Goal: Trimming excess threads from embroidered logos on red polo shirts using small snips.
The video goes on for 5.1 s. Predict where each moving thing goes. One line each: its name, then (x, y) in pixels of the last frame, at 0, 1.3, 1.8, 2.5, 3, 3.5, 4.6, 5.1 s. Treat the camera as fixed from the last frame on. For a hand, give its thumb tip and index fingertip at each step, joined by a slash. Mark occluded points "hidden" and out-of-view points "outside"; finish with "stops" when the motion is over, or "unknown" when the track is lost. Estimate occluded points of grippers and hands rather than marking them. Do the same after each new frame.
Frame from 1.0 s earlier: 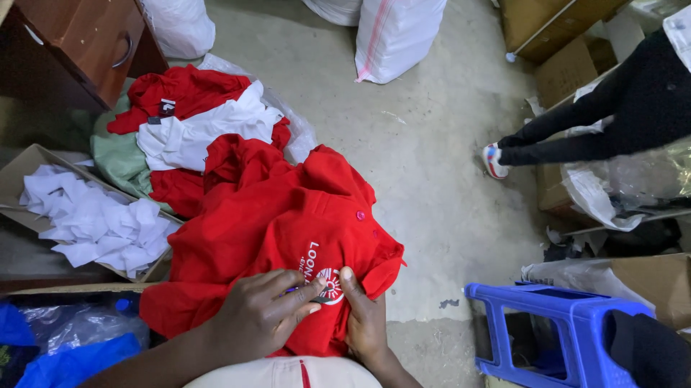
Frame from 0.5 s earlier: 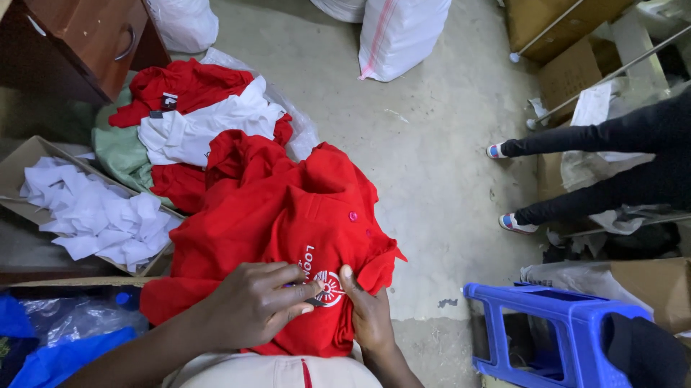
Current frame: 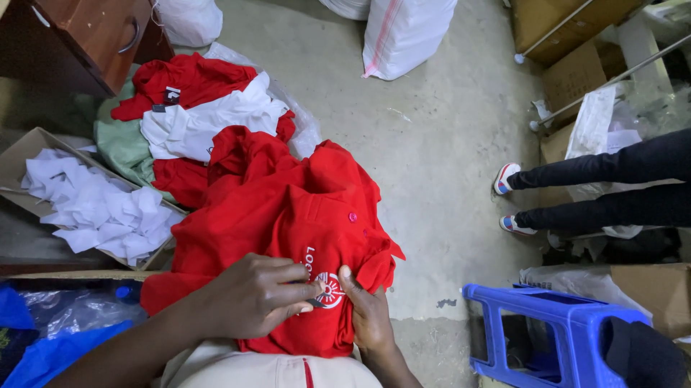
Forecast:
red polo shirt with white logo: (294, 248) (295, 247) (279, 251) (293, 264) (275, 285) (290, 275) (181, 274) (181, 274)
white polo shirt with black logo: (211, 121) (211, 121) (211, 121) (211, 121) (224, 156) (235, 150) (294, 221) (284, 220)
small purple thread snips: (302, 286) (297, 291) (301, 249) (296, 271) (232, 173) (216, 180) (257, 260) (269, 260)
left hand: (312, 306)/(319, 292) (307, 297)/(312, 274) (300, 275)/(323, 261) (301, 293)/(317, 281) (236, 176)/(245, 179) (206, 158)/(210, 151) (262, 255)/(279, 260) (279, 267)/(285, 245)
right hand: (343, 267)/(326, 256) (350, 269)/(338, 247) (345, 244)/(325, 238) (409, 266)/(442, 258) (292, 300)/(294, 281) (297, 305)/(300, 287) (368, 267)/(373, 256) (349, 259)/(348, 231)

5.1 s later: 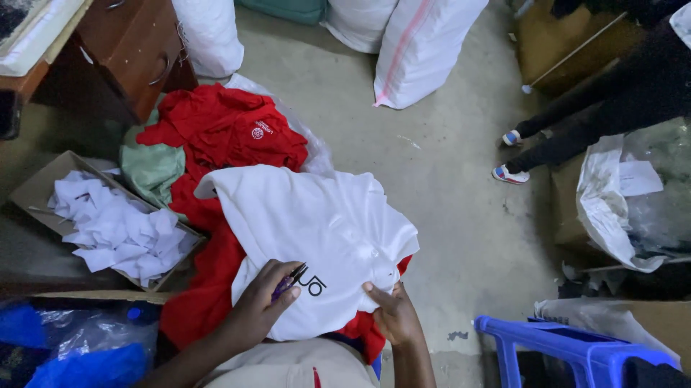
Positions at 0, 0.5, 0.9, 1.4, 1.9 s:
small purple thread snips: (287, 281) (295, 297) (295, 303) (303, 300) (298, 296)
left hand: (297, 289)/(303, 267) (308, 300)/(314, 277) (307, 309)/(309, 291) (304, 307)/(316, 289) (304, 305)/(308, 282)
right hand: (366, 283)/(364, 255) (333, 291)/(328, 265) (339, 282)/(336, 259) (342, 279)/(328, 274) (342, 281)/(325, 272)

